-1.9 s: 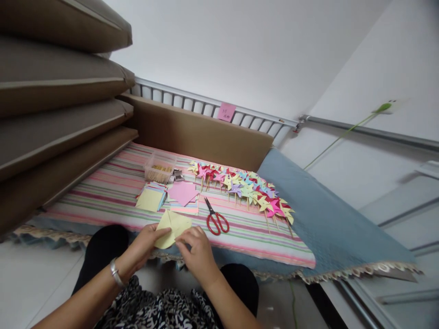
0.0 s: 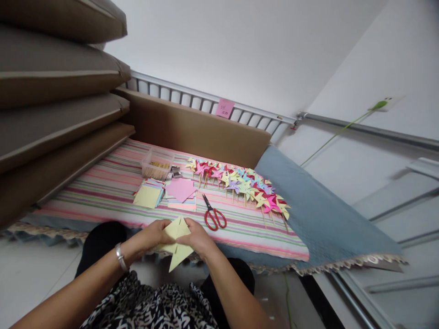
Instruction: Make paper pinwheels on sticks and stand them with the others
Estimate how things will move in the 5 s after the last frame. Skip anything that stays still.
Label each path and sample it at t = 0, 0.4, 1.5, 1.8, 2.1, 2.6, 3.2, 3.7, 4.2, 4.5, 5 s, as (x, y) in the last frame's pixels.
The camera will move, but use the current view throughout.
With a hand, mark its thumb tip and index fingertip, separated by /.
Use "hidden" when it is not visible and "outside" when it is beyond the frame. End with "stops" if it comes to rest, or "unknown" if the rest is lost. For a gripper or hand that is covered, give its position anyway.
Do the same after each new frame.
yellow paper pinwheel: (177, 242) (176, 231) (171, 234) (171, 233) (176, 240) (172, 240) (170, 234) stops
left hand: (176, 240)/(179, 231) (174, 234)/(178, 228) (171, 230)/(171, 228) (171, 229)/(172, 227) (176, 236)/(178, 233) (174, 237)/(177, 234) (173, 233)/(175, 231) (175, 236)/(177, 230) (169, 227)/(171, 229) (170, 227)/(172, 227) (170, 227)/(175, 225)
right hand: (177, 241)/(176, 224) (177, 229)/(180, 218) (181, 241)/(176, 241) (189, 237)/(185, 235) (192, 221)/(179, 231) (180, 228)/(181, 220) (189, 224)/(186, 217) (177, 233)/(172, 232) (176, 234)/(171, 234) (177, 235)/(173, 234) (181, 229)/(180, 224)

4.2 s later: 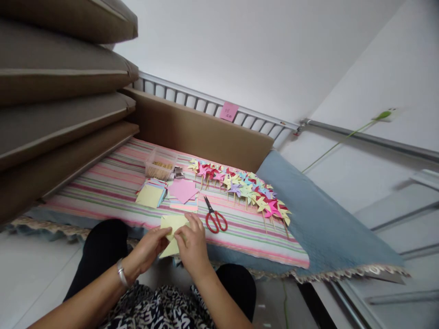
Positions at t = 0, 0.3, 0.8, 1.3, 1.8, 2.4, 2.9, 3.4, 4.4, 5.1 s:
left hand: (173, 227)/(174, 229) (174, 228)/(176, 227) (175, 227)/(178, 225) (178, 229)/(180, 225) (174, 226)/(174, 221) (174, 227)/(174, 221) (175, 228)/(175, 221) (174, 227)/(174, 219) (179, 231)/(179, 229) (175, 227)/(174, 227)
right hand: (179, 235)/(174, 234) (180, 236)/(177, 235) (185, 230)/(183, 225) (180, 236)/(182, 228) (189, 235)/(184, 225) (176, 238)/(174, 238) (178, 234)/(176, 234) (179, 232)/(179, 225) (178, 231)/(181, 218) (190, 245)/(182, 241)

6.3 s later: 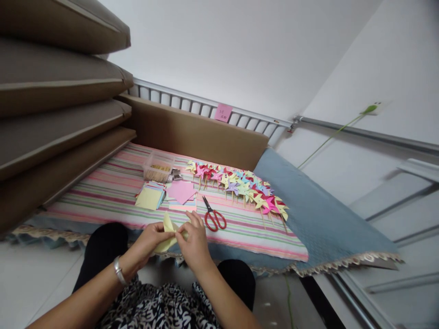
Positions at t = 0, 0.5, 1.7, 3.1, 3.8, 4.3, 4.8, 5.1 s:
yellow paper pinwheel: (169, 234) (179, 250) (179, 250) (175, 235) (168, 231) stops
left hand: (177, 233)/(177, 230) (178, 248)/(182, 247) (177, 249)/(183, 236) (177, 234)/(179, 232) (167, 231)/(170, 226) (167, 228)/(169, 224) (171, 232)/(173, 227) (173, 234)/(175, 228)
right hand: (179, 234)/(177, 233) (187, 222)/(182, 229) (178, 249)/(176, 242) (174, 232)/(173, 227) (179, 226)/(175, 228) (187, 244)/(176, 235) (176, 237)/(173, 236) (176, 234)/(173, 235)

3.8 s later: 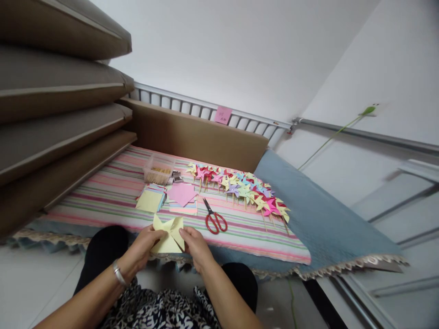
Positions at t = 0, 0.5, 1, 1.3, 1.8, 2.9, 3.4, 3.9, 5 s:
yellow paper pinwheel: (169, 234) (167, 233) (169, 234) (168, 234) (167, 237) hidden (155, 222) (140, 218) (173, 223)
right hand: (179, 228)/(176, 231) (187, 247)/(176, 238) (177, 239)/(174, 239) stops

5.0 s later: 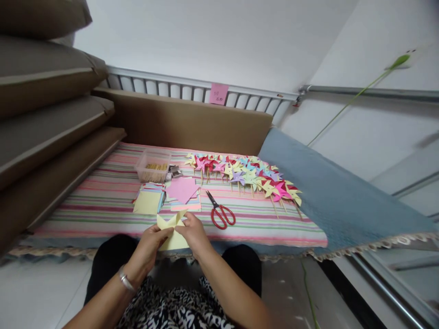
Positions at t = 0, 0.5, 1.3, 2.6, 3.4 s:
yellow paper pinwheel: (172, 231) (158, 231) (189, 234) (166, 245) (166, 241)
left hand: (175, 228)/(174, 227) (163, 229)/(163, 226) (193, 233)/(191, 230) (172, 245)/(174, 239) (169, 242)/(169, 243)
right hand: (174, 229)/(175, 216) (182, 231)/(181, 222) (203, 247)/(198, 248) (178, 243)/(176, 247) (185, 234)/(184, 230)

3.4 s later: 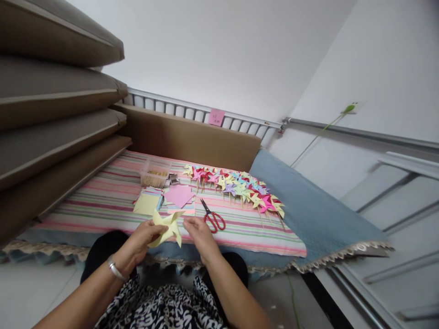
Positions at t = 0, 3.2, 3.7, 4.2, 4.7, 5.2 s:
yellow paper pinwheel: (167, 228) hidden (140, 225) (151, 221) (166, 225) (171, 227)
right hand: (184, 222)/(182, 220) (189, 219)/(187, 220) (190, 221)/(188, 220) (181, 219)/(180, 221) (178, 224)/(176, 225) (178, 231)/(175, 230)

